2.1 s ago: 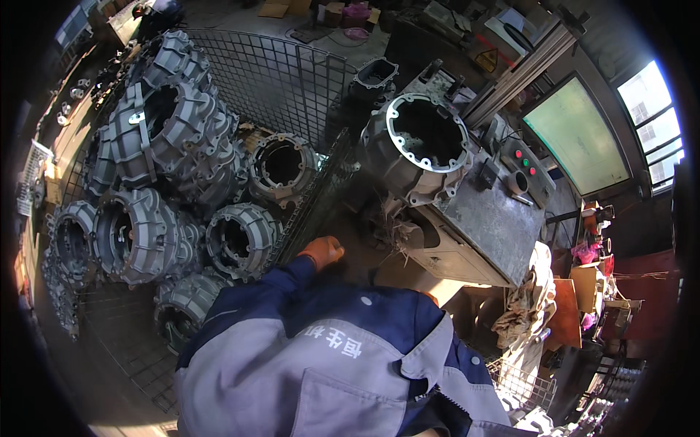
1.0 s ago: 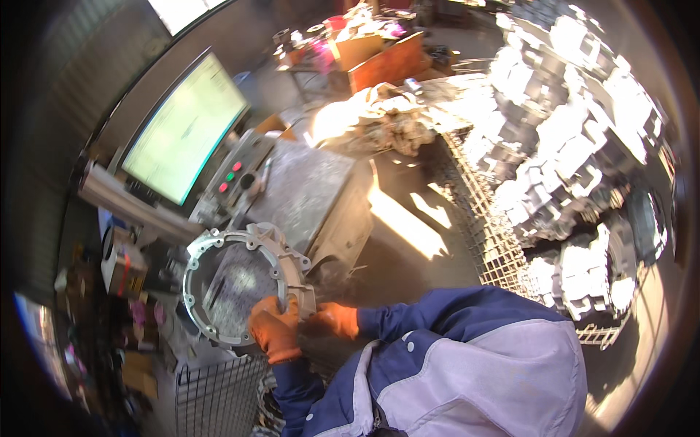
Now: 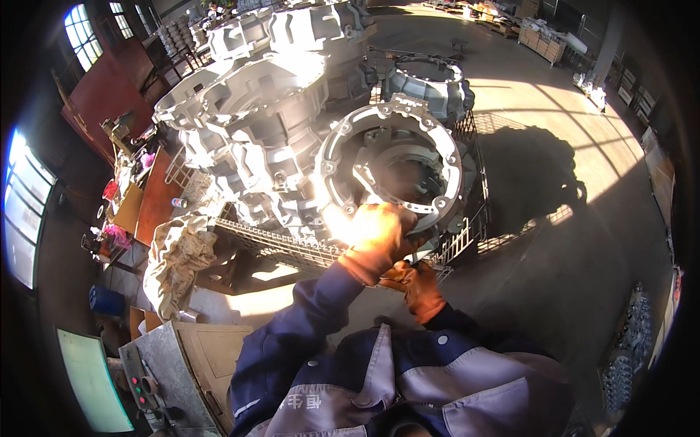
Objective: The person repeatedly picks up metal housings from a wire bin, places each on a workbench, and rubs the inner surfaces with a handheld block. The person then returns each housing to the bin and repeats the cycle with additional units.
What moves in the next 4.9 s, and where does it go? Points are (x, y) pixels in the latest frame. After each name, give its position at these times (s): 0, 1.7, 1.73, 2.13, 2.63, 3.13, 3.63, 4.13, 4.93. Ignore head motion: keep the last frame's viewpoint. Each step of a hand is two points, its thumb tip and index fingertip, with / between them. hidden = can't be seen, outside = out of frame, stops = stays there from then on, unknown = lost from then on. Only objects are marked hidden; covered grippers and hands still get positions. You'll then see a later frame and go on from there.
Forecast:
left hand: (429, 237)/(401, 234) (363, 426)/(367, 427) (362, 432)/(366, 432) outside unknown
right hand: (412, 259)/(400, 265) (287, 390)/(293, 385) (289, 394)/(295, 389) outside/(287, 436) outside outside outside outside (213, 429)/(215, 428)

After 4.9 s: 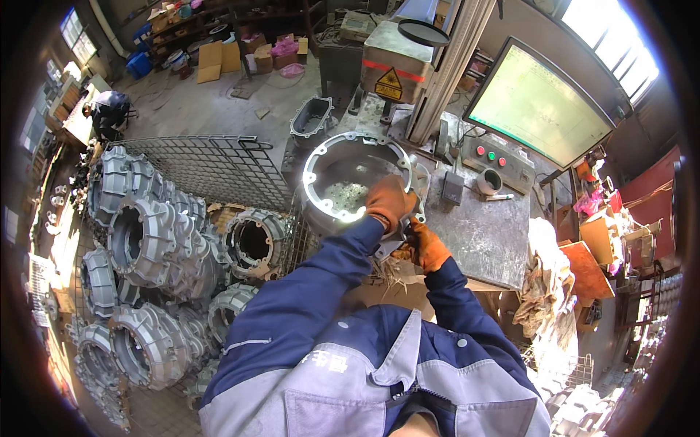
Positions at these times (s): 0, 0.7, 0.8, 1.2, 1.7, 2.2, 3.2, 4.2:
left hand: (412, 193)/(398, 187) (354, 238)/(353, 216) (350, 239)/(350, 220) (345, 236)/(341, 220) (346, 233)/(347, 216) (345, 236)/(339, 220) (342, 237)/(337, 223) (341, 236)/(342, 219)
right hand: (408, 232)/(406, 228) (396, 251)/(384, 253) (393, 249)/(385, 250) (382, 254)/(377, 253) (384, 254)/(378, 253) (384, 257)/(378, 256) (452, 218)/(457, 205) (377, 295)/(376, 305)

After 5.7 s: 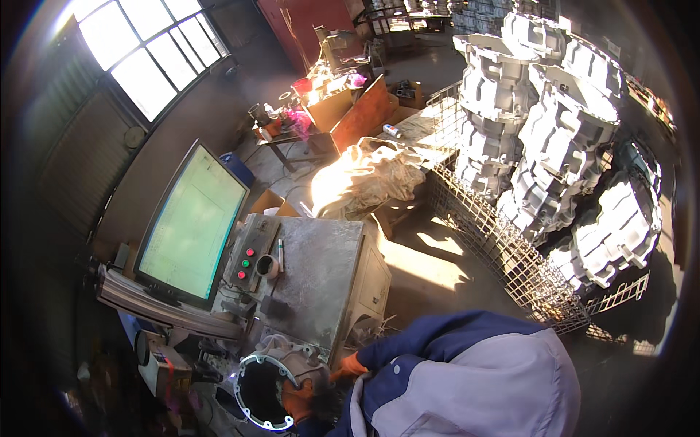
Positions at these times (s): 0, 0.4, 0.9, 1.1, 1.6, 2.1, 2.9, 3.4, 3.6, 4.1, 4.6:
cast aluminum ring housing: (276, 388) (288, 383) (294, 379) (293, 379) (281, 379) (332, 271) (478, 34) (498, 45) (493, 46) (493, 46) hidden
left hand: (309, 381)/(290, 378) (315, 376)/(303, 379) (316, 372)/(307, 377) (317, 371)/(307, 376) (309, 373)/(299, 380) (385, 275)/(372, 283) (499, 23)/(491, 20) (512, 26)/(507, 19) (477, 46)/(469, 33) (424, 315)/(417, 319) (453, 390)/(452, 394)
right hand: (348, 383)/(331, 378) (364, 386)/(341, 383) (344, 377)/(344, 383) (343, 377)/(343, 383) (334, 380)/(335, 384) (405, 298)/(394, 305) (502, 53)/(493, 54) (485, 111)/(479, 125) (479, 157)/(476, 169) (443, 211)/(439, 213) (423, 286)/(424, 286)

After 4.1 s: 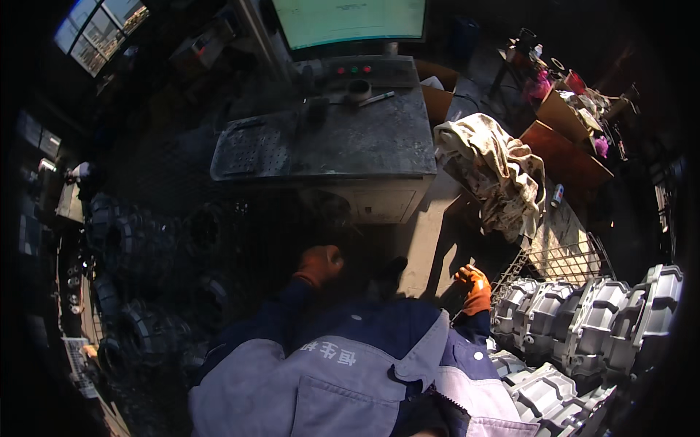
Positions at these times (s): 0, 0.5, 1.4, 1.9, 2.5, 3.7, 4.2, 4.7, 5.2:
cast aluminum ring housing: (151, 333) (151, 333) (149, 338) (153, 334) (197, 213) (253, 144) (266, 147) stops
left hand: (343, 261)/(339, 255) (273, 303)/(270, 302) (134, 323)/(139, 331) (117, 329)/(119, 332) (158, 233)/(158, 224) (268, 150)/(266, 148) (233, 180)/(228, 168) (250, 180)/(244, 175) (253, 181)/(248, 177)
right hand: (469, 269)/(467, 264) (382, 256)/(382, 258) (314, 259)/(321, 259) (211, 261)/(214, 269) (249, 179)/(243, 193) (300, 172)/(305, 179) (258, 195)/(260, 199) (276, 193)/(279, 196) (285, 197)/(281, 197)

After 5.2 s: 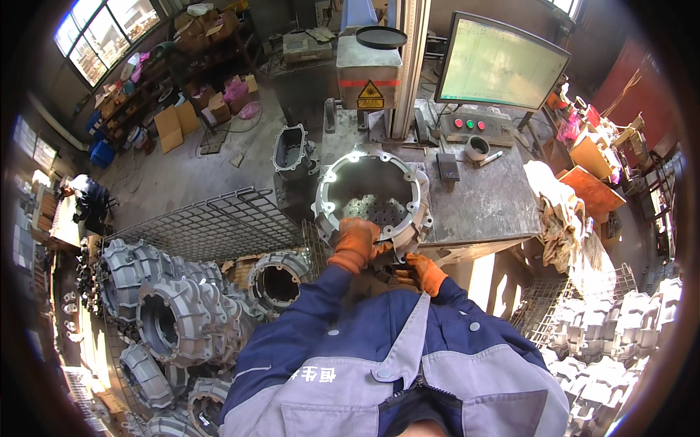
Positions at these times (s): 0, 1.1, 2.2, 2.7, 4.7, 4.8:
left hand: (386, 245)/(370, 238) (381, 252)/(369, 243) (380, 252)/(370, 239) (386, 245)/(367, 236) (402, 242)/(391, 233) (403, 243)/(392, 233)
right hand: (410, 258)/(403, 258) (448, 221)/(451, 208) (435, 289)/(441, 294) (443, 313)/(445, 310) (389, 276)/(384, 270) (392, 273)/(386, 268)

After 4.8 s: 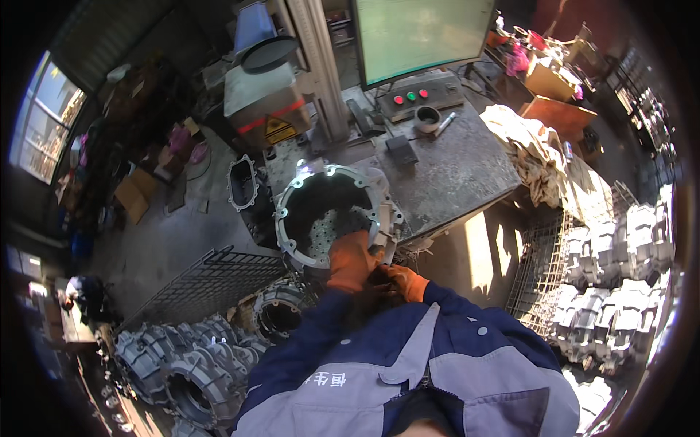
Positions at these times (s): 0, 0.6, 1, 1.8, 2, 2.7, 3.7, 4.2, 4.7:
cast aluminum ring housing: (336, 219) (336, 218) (385, 211) hidden hidden hidden hidden hidden hidden
left hand: (380, 248)/(365, 241) (378, 246)/(367, 244) (426, 257)/(409, 253) unknown
right hand: (382, 277)/(374, 273) (381, 268)/(370, 268) (413, 274)/(399, 270) (634, 368)/(634, 355) unknown

